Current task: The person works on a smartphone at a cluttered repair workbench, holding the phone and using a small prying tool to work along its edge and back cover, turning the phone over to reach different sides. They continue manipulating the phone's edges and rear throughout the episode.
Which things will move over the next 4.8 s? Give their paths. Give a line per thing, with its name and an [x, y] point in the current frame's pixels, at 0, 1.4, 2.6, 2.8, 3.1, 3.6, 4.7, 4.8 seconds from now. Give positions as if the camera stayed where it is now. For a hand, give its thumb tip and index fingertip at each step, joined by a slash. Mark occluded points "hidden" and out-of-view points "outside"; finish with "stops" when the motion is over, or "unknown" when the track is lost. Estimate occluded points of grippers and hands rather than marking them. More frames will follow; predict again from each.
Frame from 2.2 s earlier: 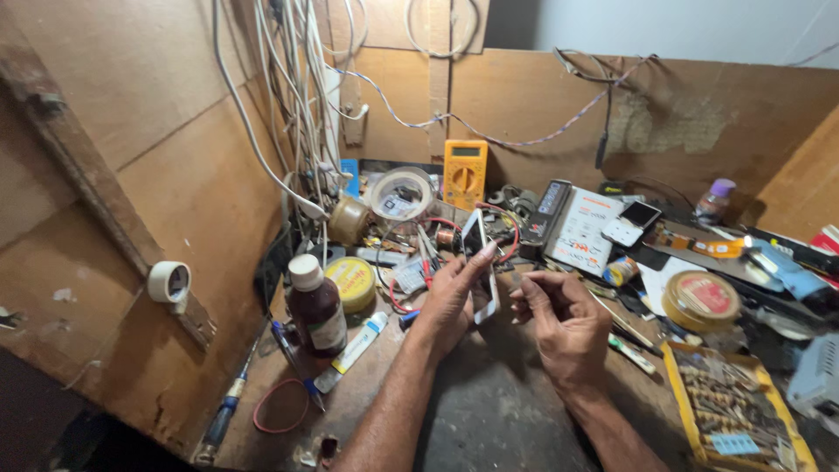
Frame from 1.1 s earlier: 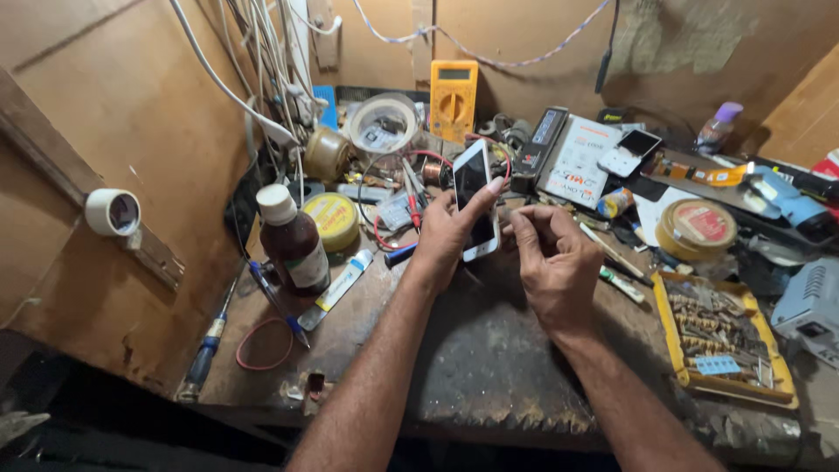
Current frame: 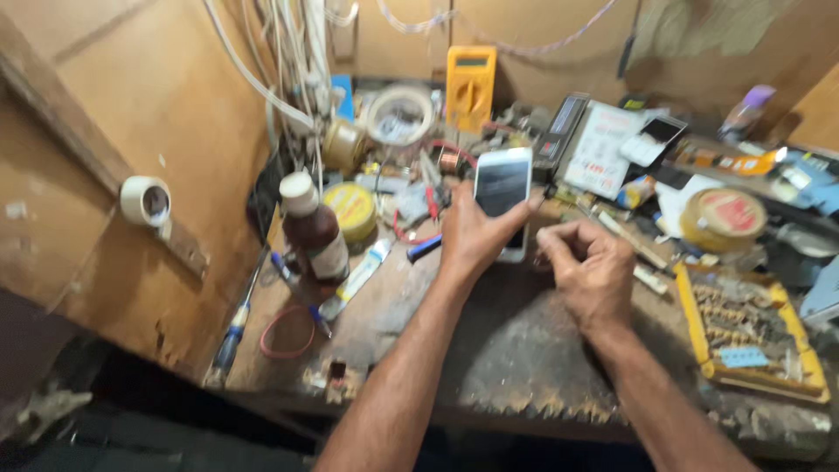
white smartphone: [502, 202] [521, 190] [534, 204] [523, 196] [539, 219] [506, 203] [493, 206] [494, 206]
left hand: [535, 201]/[498, 188] [517, 219]/[491, 152] [525, 215]/[497, 163] [515, 195]/[499, 186] [535, 224]/[511, 201] [510, 197]/[503, 174] [504, 185]/[502, 181] [506, 189]/[502, 182]
right hand: [545, 235]/[543, 240] [593, 218]/[589, 223] [587, 217]/[582, 223] [587, 216]/[583, 218] [591, 209]/[588, 209] [589, 206]/[584, 207] [535, 227]/[536, 225] [537, 224]/[538, 222]

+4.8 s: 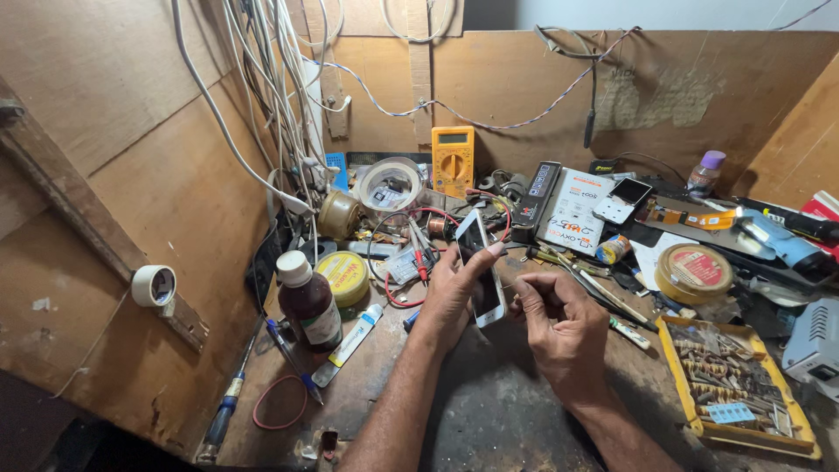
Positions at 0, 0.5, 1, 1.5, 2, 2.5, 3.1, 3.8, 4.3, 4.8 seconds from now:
left hand: [490, 252]/[486, 244] [495, 250]/[488, 245] [507, 252]/[480, 245] [517, 257]/[476, 242] [514, 258]/[476, 242] [511, 258]/[477, 247] [509, 259]/[488, 249] [508, 259]/[465, 241] stops
right hand: [520, 285]/[521, 282] [520, 287]/[523, 285] [525, 289]/[531, 288] [530, 291]/[531, 299] [528, 293]/[529, 301] [546, 282]/[544, 287] [530, 299]/[530, 288] [516, 308]/[522, 305] [513, 313]/[526, 315] [521, 307]/[524, 309]

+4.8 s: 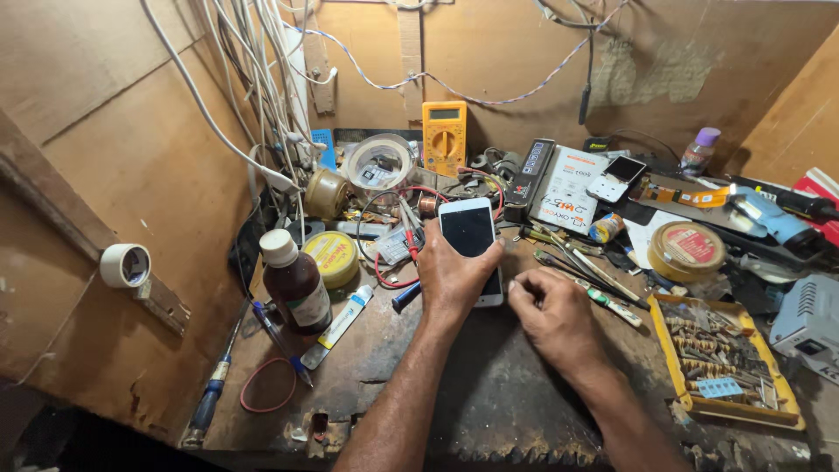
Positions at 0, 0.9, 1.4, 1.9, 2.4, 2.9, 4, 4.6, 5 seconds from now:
small SIM card tray: hidden [528, 280] [544, 289] hidden hidden hidden [530, 281] [540, 289] hidden
left hand: [499, 239]/[454, 221] [500, 242]/[455, 220] [502, 241]/[460, 222] [503, 243]/[463, 224] [509, 247]/[466, 222] [509, 251]/[467, 224] [506, 249]/[465, 224] [487, 234]/[479, 228] [479, 225]/[477, 224]
right hand: [513, 286]/[516, 289] [538, 275]/[543, 284] [552, 269]/[560, 277] [510, 279]/[514, 279] [511, 283]/[517, 285] [505, 290]/[523, 295] [545, 277]/[546, 291] [551, 275]/[560, 273] [505, 290]/[502, 281]

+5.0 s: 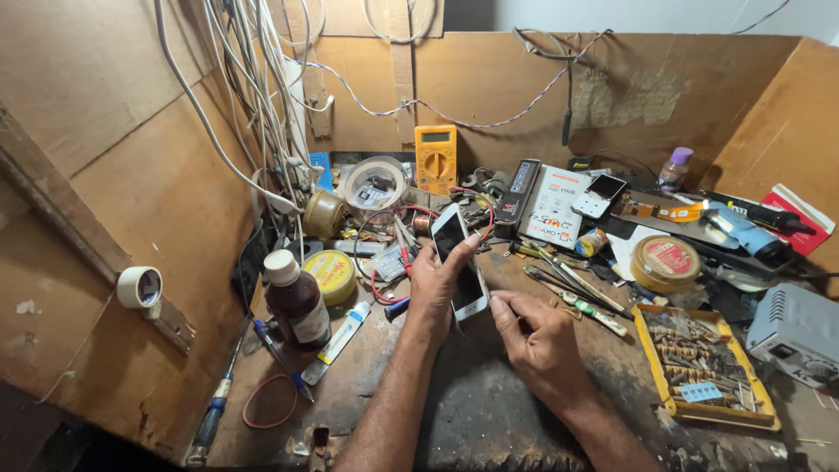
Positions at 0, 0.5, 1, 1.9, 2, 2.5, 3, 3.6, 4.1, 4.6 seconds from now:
left hand: [471, 241]/[469, 241] [476, 244]/[462, 239] [483, 244]/[463, 237] [470, 235]/[470, 238] [468, 235]/[469, 238] [445, 234]/[454, 251] [445, 236]/[453, 249] [448, 239]/[454, 258] [447, 236]/[456, 252] [447, 229]/[459, 250]
right hand: [497, 303]/[495, 295] [497, 305]/[495, 298] [497, 307]/[494, 293] [495, 294]/[493, 289] [495, 292]/[492, 287] [491, 284]/[492, 281] [492, 274]/[492, 270] [495, 257]/[497, 258] [492, 253]/[487, 255] [579, 250]/[576, 255]

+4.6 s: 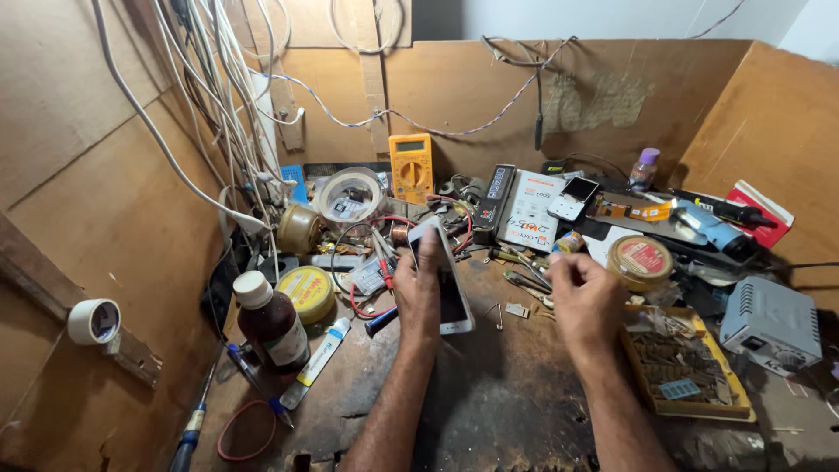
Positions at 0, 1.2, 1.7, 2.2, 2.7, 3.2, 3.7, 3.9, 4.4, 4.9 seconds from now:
white smartphone: [442, 275] [459, 271] [458, 275] [439, 278] [428, 274] [444, 275] [452, 280] stops
flat metal prying tool with white and blue label: [316, 362] [316, 362] [333, 361] [498, 246] [486, 275] [497, 281] [488, 265] [483, 263] [479, 263] [470, 262]
left hand: [426, 238]/[439, 259] [484, 255]/[424, 258] [485, 253]/[439, 252] [448, 249]/[437, 240] [431, 242]/[417, 231] [427, 231]/[412, 236] [424, 232]/[425, 244] stops
right hand: [557, 254]/[554, 258] [359, 350]/[341, 337] [357, 342]/[341, 330] [500, 259]/[486, 245] [482, 270]/[471, 272] [500, 268]/[498, 268] [479, 268]/[475, 254] [479, 272]/[474, 254] [472, 271]/[469, 252] [472, 269]/[466, 253]

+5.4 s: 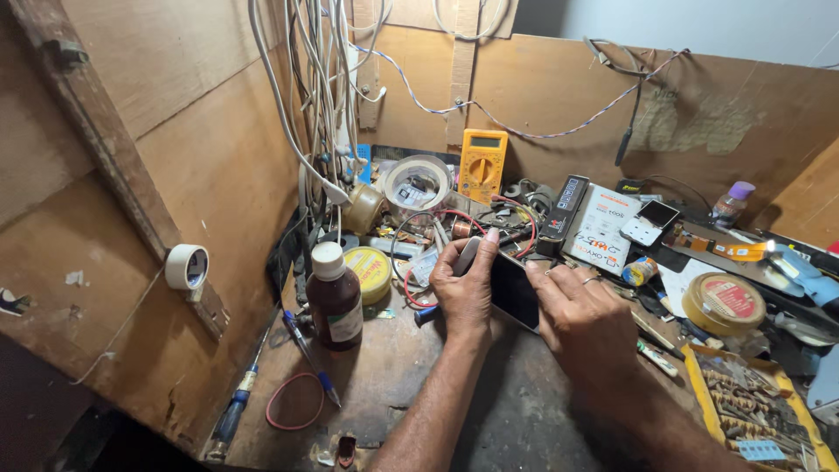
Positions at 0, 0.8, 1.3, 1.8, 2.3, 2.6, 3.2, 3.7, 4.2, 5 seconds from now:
white smartphone: [506, 286] [509, 284] [510, 285] [507, 282] [504, 280] [517, 284] [504, 281] [518, 284] [518, 294] [523, 290]
left hand: [490, 236]/[486, 249] [486, 234]/[488, 248] [471, 232]/[483, 249] [470, 234]/[483, 251] [474, 236]/[486, 252] [475, 234]/[486, 254] [477, 235]/[487, 255] [475, 234]/[485, 257] [492, 242]/[503, 265] [489, 229]/[499, 254]
right hand: [543, 305]/[533, 266] [543, 287]/[535, 262] [536, 272]/[532, 254] [537, 289]/[529, 263] [532, 287]/[521, 258] [531, 262]/[529, 246] [529, 284]/[515, 255] [526, 255]/[520, 243] [538, 296]/[538, 287] [535, 261]/[528, 256]

